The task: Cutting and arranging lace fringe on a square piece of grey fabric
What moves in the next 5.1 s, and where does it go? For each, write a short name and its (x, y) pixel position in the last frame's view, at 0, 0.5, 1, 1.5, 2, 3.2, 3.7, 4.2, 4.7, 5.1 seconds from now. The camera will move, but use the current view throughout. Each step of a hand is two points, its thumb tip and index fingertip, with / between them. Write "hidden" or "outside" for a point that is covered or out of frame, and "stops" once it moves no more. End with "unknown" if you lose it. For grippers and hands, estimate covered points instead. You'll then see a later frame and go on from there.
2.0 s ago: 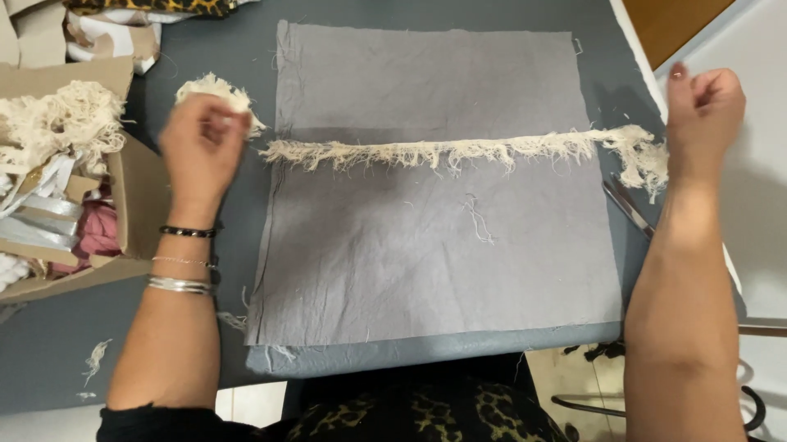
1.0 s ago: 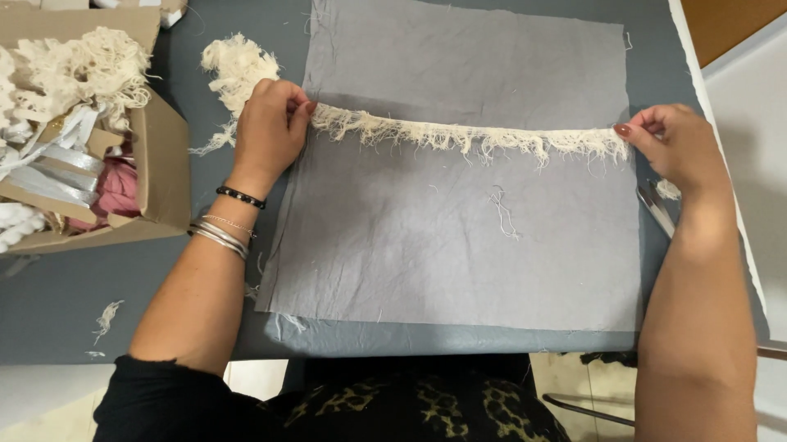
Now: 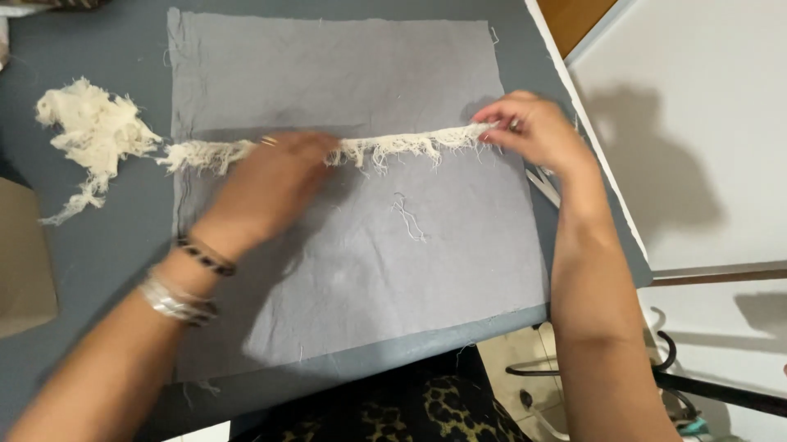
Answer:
long cream fringe strip: (366, 147) (385, 146) (385, 146) (385, 146) (385, 146) (385, 146) (385, 146) (401, 147) (396, 129) (307, 171)
bunched cream lace piece: (96, 126) (96, 126) (96, 126) (96, 126) (96, 126) (96, 126) (107, 123) (72, 67) (92, 131) (92, 131)
left hand: (320, 171)/(333, 150) (257, 106)/(256, 83) (166, 342)/(124, 383) (155, 371)/(118, 433) (175, 374)/(141, 420) (259, 264)/(249, 281) (157, 139)/(102, 93) (56, 88)/(67, 80) (364, 191)/(360, 118) (342, 164)/(352, 145)
right hand: (488, 137)/(478, 121) (529, 88)/(519, 83) outside/(774, 83) (614, 258)/(586, 277) (526, 281)/(521, 285) outside (390, 172)/(389, 178) (441, 137)/(428, 130) (451, 128)/(453, 121) (525, 104)/(522, 90)

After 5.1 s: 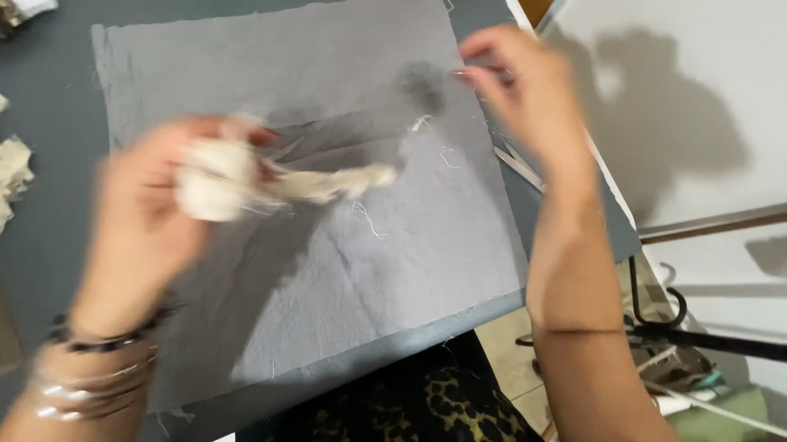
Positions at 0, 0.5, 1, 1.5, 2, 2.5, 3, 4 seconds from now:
long cream fringe strip: (246, 178) outside outside hidden hidden hidden hidden hidden
small wad of cream threads: hidden (532, 116) (522, 75) (434, 109) (301, 326) (319, 383) (306, 374) outside
left hand: (252, 175)/(258, 152) outside outside (270, 197)/(283, 148) (271, 271)/(300, 282) (313, 322)/(331, 342) (283, 322)/(315, 324) outside
right hand: (471, 72)/(465, 57) (520, 87)/(522, 91) (491, 35)/(492, 34) (446, 86)/(446, 75) (395, 189)/(377, 178) (431, 161)/(433, 160) (356, 235)/(357, 223) outside

